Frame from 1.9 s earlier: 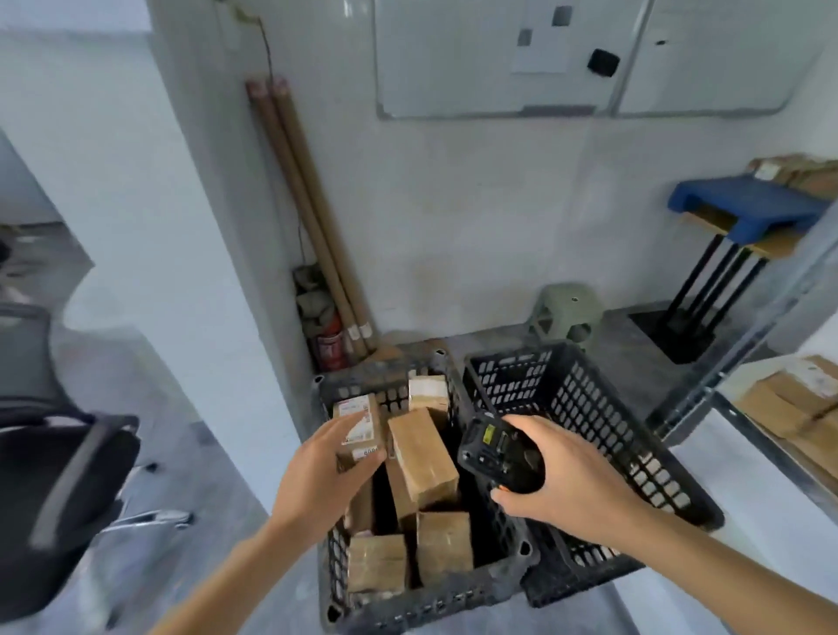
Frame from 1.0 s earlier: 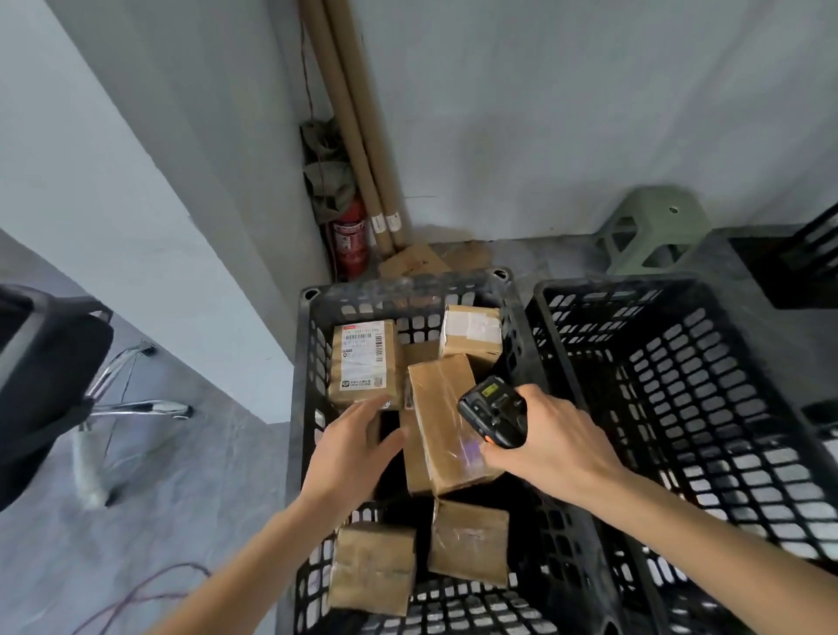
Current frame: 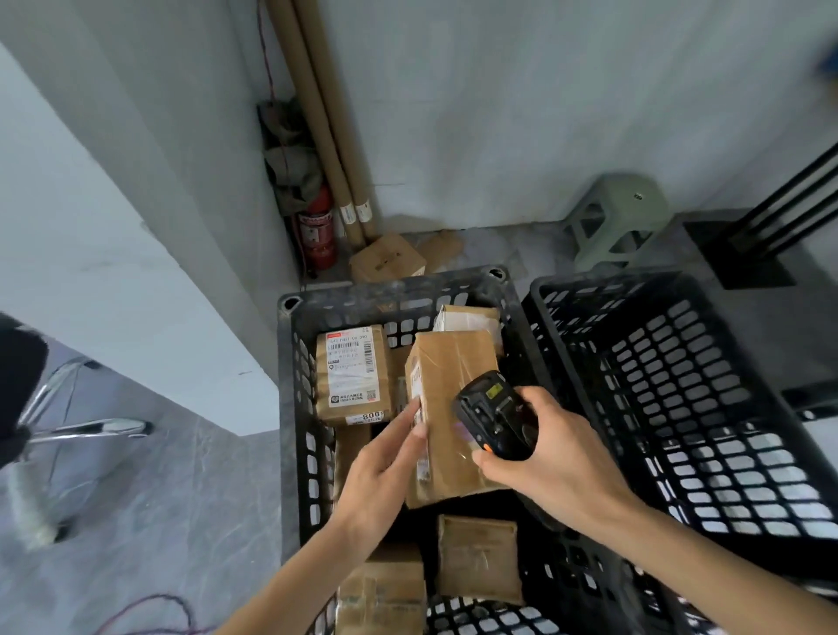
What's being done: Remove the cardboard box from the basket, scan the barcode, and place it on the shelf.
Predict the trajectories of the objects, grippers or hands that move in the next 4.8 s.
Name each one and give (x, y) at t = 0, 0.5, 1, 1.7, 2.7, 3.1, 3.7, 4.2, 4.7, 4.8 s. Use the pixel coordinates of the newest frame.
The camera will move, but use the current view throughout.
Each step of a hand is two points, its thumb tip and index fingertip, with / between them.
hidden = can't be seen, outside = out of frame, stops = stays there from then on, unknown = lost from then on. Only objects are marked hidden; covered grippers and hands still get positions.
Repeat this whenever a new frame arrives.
black handheld barcode scanner: (495, 416) outside hidden hidden hidden hidden hidden hidden hidden hidden
long cardboard box with white label and blue logo: (453, 414) (684, 406) hidden hidden hidden hidden hidden hidden hidden hidden
left hand: (423, 424)/(421, 392) (770, 511)/(609, 331) unknown
right hand: (473, 457)/(498, 397) outside unknown

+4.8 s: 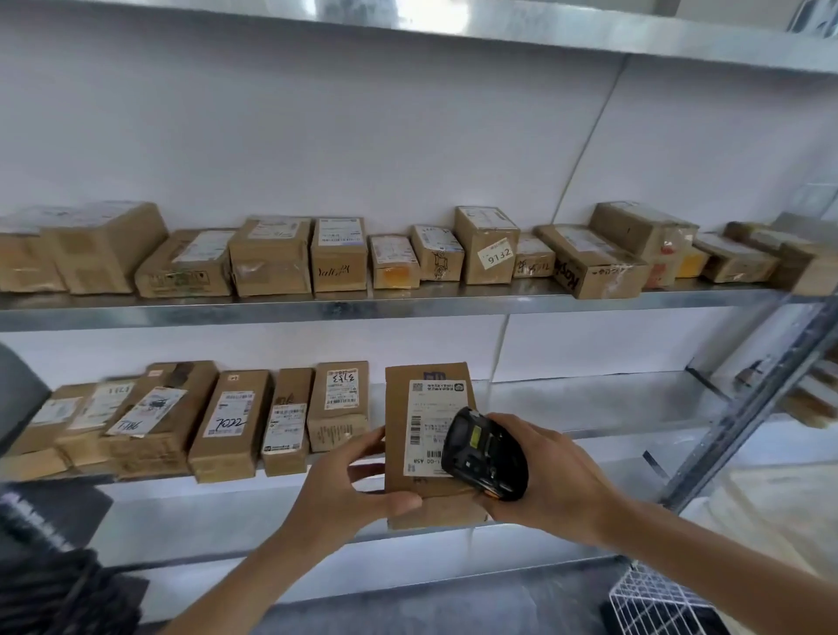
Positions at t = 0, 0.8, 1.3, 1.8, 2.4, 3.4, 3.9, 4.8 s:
black handheld barcode scanner: (484, 454) (441, 429) (433, 422) (429, 406) (427, 400) (431, 404) (393, 412) outside
long cardboard box with white label and blue logo: (432, 444) (416, 415) (410, 403) (406, 391) (404, 385) stops
left hand: (422, 502)/(402, 433) (406, 469)/(395, 429) (400, 448)/(392, 413) (400, 432)/(385, 400) (401, 421)/(380, 394) (401, 419)/(378, 394) (356, 416)/(339, 393) outside
right hand: (481, 505)/(473, 424) (444, 451)/(436, 418) (431, 440)/(430, 411) (428, 424)/(426, 395) (426, 418)/(424, 391) (431, 425)/(429, 391) (390, 440)/(388, 393) outside

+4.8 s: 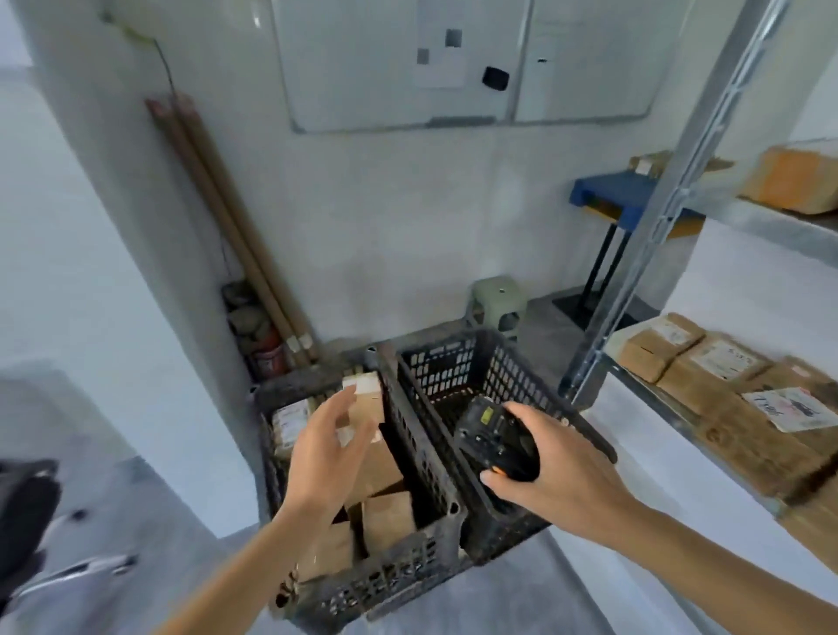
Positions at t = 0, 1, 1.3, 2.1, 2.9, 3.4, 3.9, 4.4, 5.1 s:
black handheld barcode scanner: (496, 439) (345, 411) (331, 415) (330, 423) (359, 390) (554, 399) hidden hidden hidden
small cardboard box with red-topped white label: (292, 426) (292, 426) (295, 420) (306, 422) (329, 362) (501, 337) hidden hidden hidden
left hand: (377, 413)/(357, 380) (294, 432)/(285, 422) (290, 439)/(285, 430) (298, 440)/(288, 435) (314, 382)/(304, 359) (457, 342)/(461, 306) unknown
right hand: (481, 471)/(499, 402) (337, 428)/(347, 407) (323, 430)/(333, 410) (326, 441)/(328, 419) (350, 417)/(351, 383) (524, 441)/(551, 358) unknown

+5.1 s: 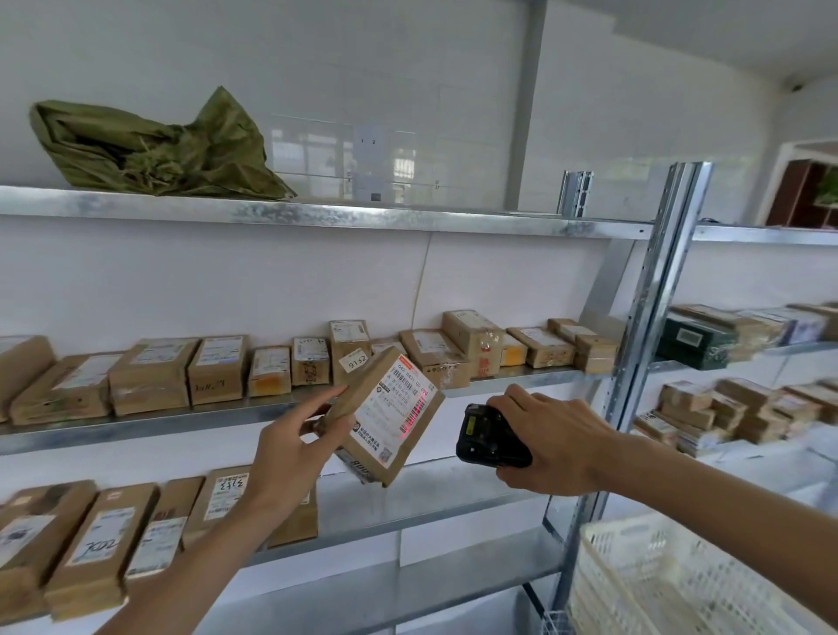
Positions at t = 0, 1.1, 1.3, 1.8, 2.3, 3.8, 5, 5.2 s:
black handheld barcode scanner: (491, 437) (394, 487) (396, 479) (391, 492) (376, 503) (378, 477) outside outside
small cardboard box with red-topped white label: (384, 415) (358, 460) (363, 460) (366, 472) (353, 486) (350, 467) hidden hidden
left hand: (348, 416)/(346, 383) (333, 467)/(329, 460) (360, 495)/(344, 473) (362, 509)/(351, 481) (351, 515)/(344, 488) (350, 476)/(331, 464) unknown
right hand: (490, 466)/(481, 406) (389, 520)/(389, 460) (392, 510)/(392, 459) (395, 512)/(384, 477) (379, 522)/(368, 487) (380, 496)/(372, 464) outside outside

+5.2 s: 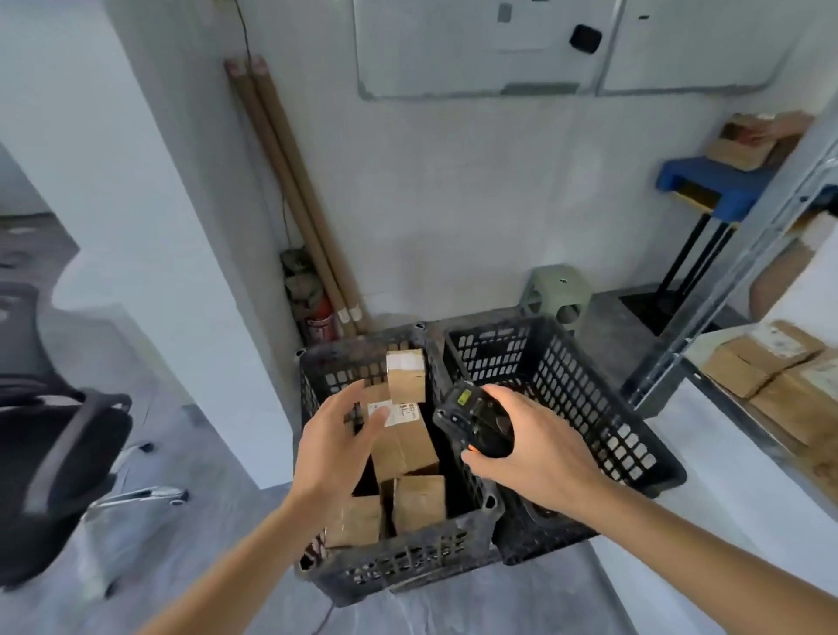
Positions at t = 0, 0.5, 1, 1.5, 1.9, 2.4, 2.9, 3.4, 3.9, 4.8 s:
black handheld barcode scanner: (474, 419) (428, 372) (407, 362) (402, 354) (399, 351) (394, 351) (428, 376) (462, 437) (599, 515) hidden
small cardboard box with white tape and handwritten number: (406, 374) (406, 374) (406, 374) (406, 374) (394, 376) (379, 374) (394, 383) (416, 406) (495, 442) outside
left hand: (382, 407)/(363, 376) (370, 369)/(353, 355) (375, 362)/(367, 357) (384, 370)/(385, 363) (375, 368)/(376, 359) (359, 368)/(356, 358) (361, 389)/(364, 365) (368, 429)/(378, 394) (463, 505)/(450, 432) unknown
right hand: (461, 452)/(476, 385) (420, 391)/(432, 366) (397, 378)/(414, 364) (390, 362)/(411, 362) (389, 365)/(401, 356) (382, 371)/(392, 346) (412, 409)/(420, 363) (433, 475)/(445, 419) (550, 570)/(577, 466) unknown

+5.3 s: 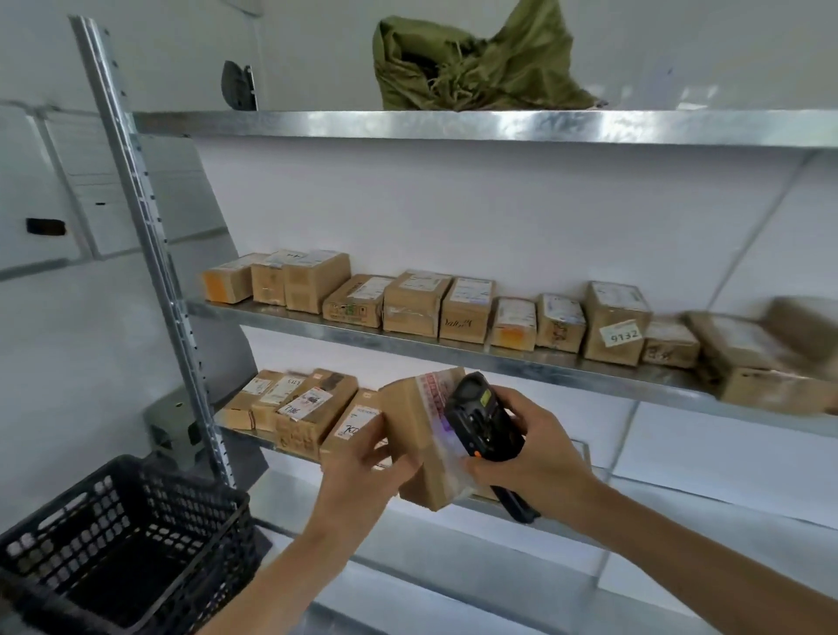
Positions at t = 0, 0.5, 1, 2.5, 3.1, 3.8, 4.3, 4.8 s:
black handheld barcode scanner: (486, 429) (568, 466) (618, 504) outside outside outside outside outside
small cardboard box with white tape and handwritten number: (427, 437) (491, 446) (526, 463) outside outside (828, 428) (810, 381) (786, 373)
left hand: (420, 450)/(409, 411) (477, 447)/(478, 419) (500, 468)/(510, 440) (801, 504)/(795, 471) outside/(819, 465) (823, 445)/(774, 403) (817, 397)/(764, 351) (793, 385)/(752, 343)
right hand: (458, 468)/(469, 395) (540, 506)/(541, 429) (577, 536)/(587, 461) outside outside outside outside outside

